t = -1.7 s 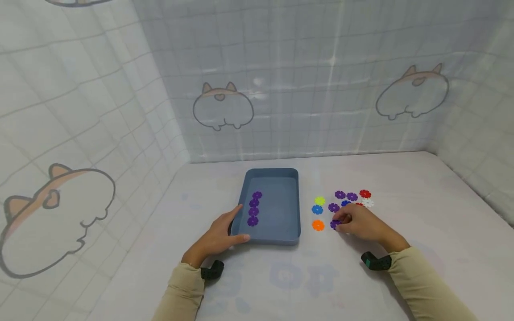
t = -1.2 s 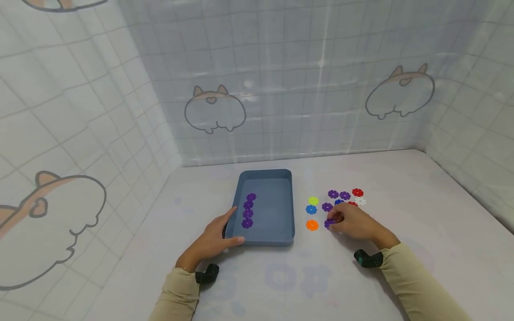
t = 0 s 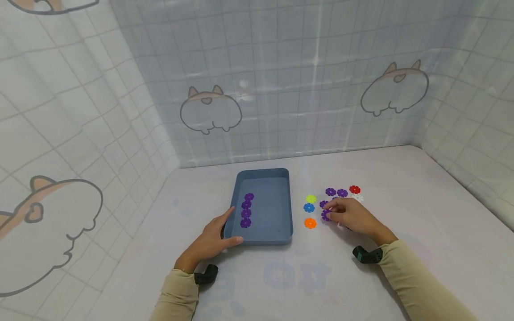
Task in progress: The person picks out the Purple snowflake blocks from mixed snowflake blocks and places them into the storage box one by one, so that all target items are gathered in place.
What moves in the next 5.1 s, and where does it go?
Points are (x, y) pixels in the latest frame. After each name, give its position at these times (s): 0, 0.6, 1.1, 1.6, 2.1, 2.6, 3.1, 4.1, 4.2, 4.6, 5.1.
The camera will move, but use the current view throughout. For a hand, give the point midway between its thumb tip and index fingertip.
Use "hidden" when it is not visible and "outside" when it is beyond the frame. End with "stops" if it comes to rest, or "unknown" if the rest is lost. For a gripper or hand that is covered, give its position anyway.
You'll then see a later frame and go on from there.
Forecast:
purple snowflake block: (326, 215) (327, 209) (326, 208) (317, 204) (300, 195) (290, 191) (280, 186) (258, 184) stops
right hand: (320, 215) (322, 211) (323, 208) (313, 201) (294, 195) (284, 190) (274, 185) (253, 184) stops

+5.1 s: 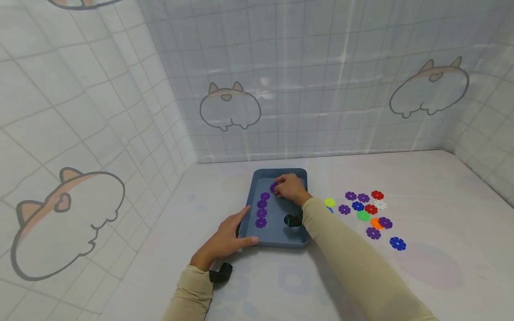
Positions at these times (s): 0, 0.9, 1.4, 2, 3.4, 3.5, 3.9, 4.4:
right hand: (268, 187) (267, 188) (266, 187) (266, 187) (266, 186) (266, 185) (275, 182) (303, 184)

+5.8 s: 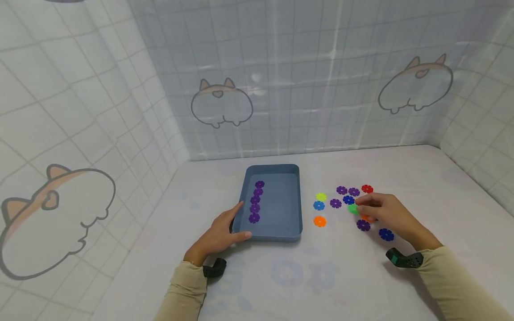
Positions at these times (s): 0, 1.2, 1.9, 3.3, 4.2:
purple snowflake block: (363, 226) (362, 225) (362, 224) (355, 222) (343, 214)
right hand: (350, 206) (354, 226) (355, 228) (347, 220) (336, 214)

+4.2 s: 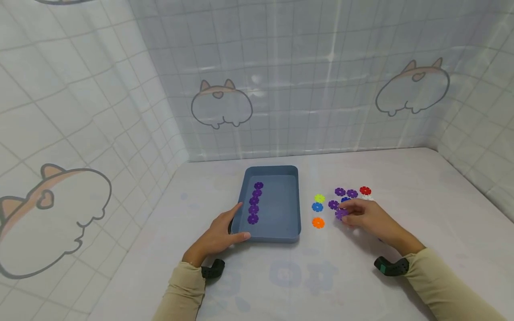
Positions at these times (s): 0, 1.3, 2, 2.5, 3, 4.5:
purple snowflake block: (341, 214) (286, 204) (270, 213) (267, 217) stops
right hand: (334, 215) (279, 203) (262, 215) (258, 220) stops

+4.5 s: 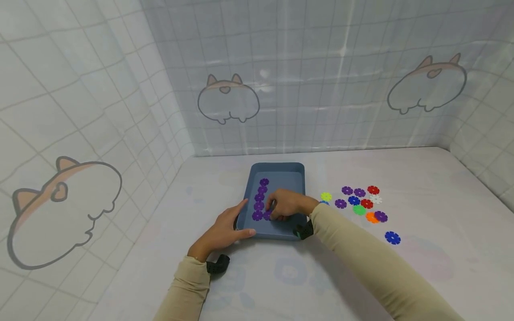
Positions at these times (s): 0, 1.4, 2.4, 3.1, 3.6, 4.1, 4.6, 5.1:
right hand: (262, 218) (313, 190) (367, 201) (373, 210) (372, 216) (372, 218) (374, 213) (374, 207)

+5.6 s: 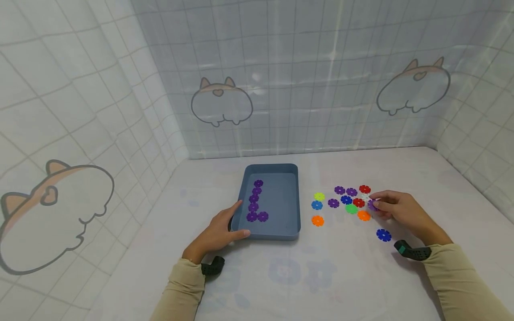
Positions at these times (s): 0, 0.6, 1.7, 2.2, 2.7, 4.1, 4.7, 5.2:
purple snowflake block: (373, 205) (367, 202) (337, 190) (317, 188) (297, 187) (270, 197) (267, 203) (265, 204)
right hand: (367, 202) (360, 202) (330, 190) (310, 189) (289, 188) (261, 198) (259, 204) (260, 204)

